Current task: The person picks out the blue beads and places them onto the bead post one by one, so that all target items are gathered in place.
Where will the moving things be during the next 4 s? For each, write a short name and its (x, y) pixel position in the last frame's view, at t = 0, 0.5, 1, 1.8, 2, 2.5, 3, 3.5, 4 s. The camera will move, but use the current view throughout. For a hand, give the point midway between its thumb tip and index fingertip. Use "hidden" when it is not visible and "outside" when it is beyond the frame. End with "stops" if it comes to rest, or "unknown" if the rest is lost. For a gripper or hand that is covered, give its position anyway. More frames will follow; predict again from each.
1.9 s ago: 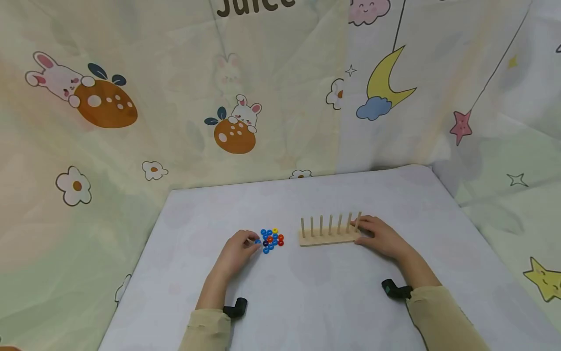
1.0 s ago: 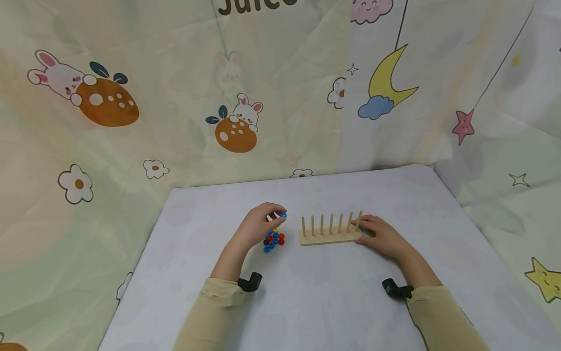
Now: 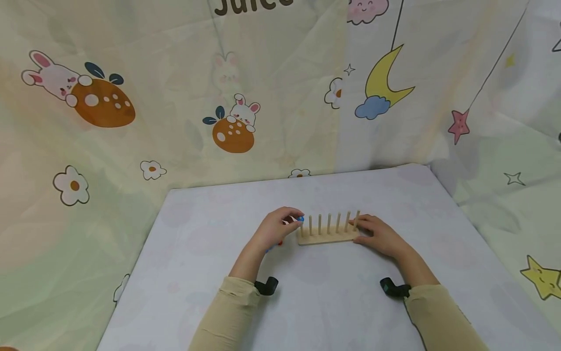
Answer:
blue bead: (301, 219) (301, 227) (301, 232) stops
left hand: (305, 220) (305, 229) (307, 234) (304, 237) (304, 237) (295, 225) (264, 217) (260, 224) (261, 227)

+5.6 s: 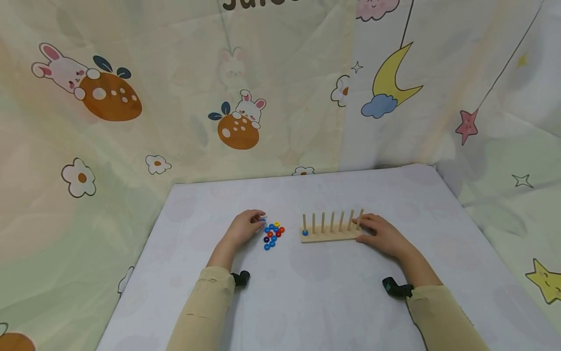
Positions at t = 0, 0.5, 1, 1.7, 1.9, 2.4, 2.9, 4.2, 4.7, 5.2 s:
blue bead: (263, 217) (269, 213) (285, 207) (303, 211) (303, 212) (305, 218) (304, 227) stops
left hand: (266, 220) (274, 215) (290, 209) (308, 213) (308, 214) (309, 220) (308, 229) (276, 228) (266, 244) (270, 246)

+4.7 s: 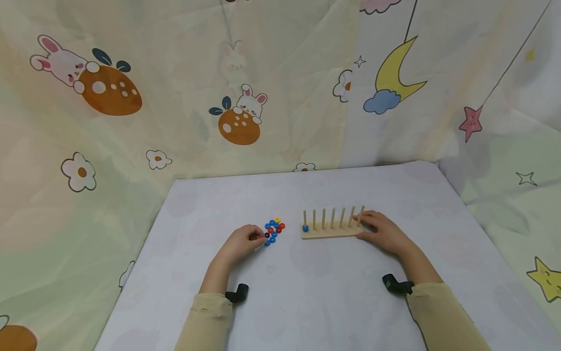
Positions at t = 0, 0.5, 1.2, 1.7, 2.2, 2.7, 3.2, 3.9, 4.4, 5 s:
blue bead: (267, 244) (266, 241) (266, 236) (273, 223) (283, 214) (295, 209) (304, 208) (305, 220) (306, 225) (305, 225)
left hand: (266, 241) (270, 243) (270, 239) (274, 225) (287, 217) (299, 210) (308, 211) (309, 222) (307, 226) (291, 230)

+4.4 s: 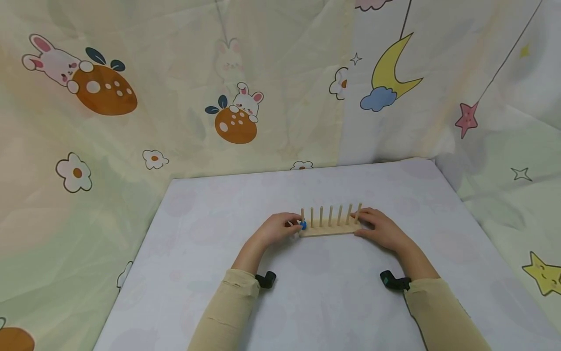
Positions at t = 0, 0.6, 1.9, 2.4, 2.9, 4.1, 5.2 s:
blue bead: hidden hidden (270, 237) (271, 233) (277, 226) (301, 207) (303, 219)
left hand: (305, 225) (288, 228) (272, 240) (272, 236) (280, 228) (305, 209) (305, 221)

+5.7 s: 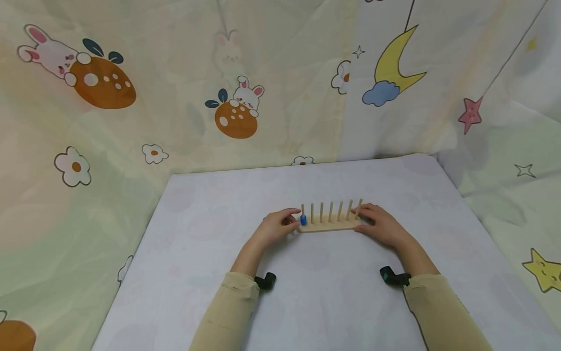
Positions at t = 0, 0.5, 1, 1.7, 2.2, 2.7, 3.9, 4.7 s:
blue bead: (273, 228) (273, 228) (273, 228) (272, 231) (273, 227) (280, 217) (300, 202) (303, 209)
left hand: (302, 219) (280, 228) (275, 231) (276, 234) (278, 230) (284, 220) (305, 204) (307, 211)

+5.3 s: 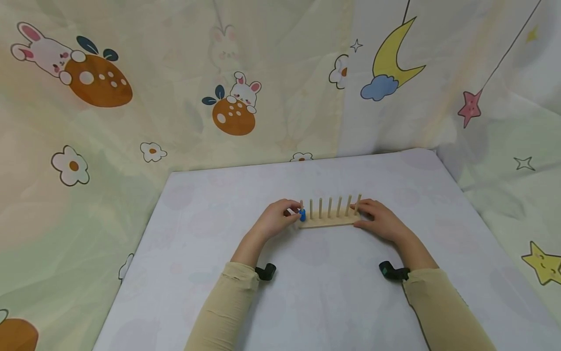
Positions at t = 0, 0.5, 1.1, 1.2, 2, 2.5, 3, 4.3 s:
blue bead: (265, 217) (265, 217) (265, 217) (265, 217) (264, 215) (263, 214) (262, 208) (291, 196)
left hand: (303, 212) (284, 207) (267, 210) (266, 211) (267, 215) (267, 214) (265, 209) (297, 196)

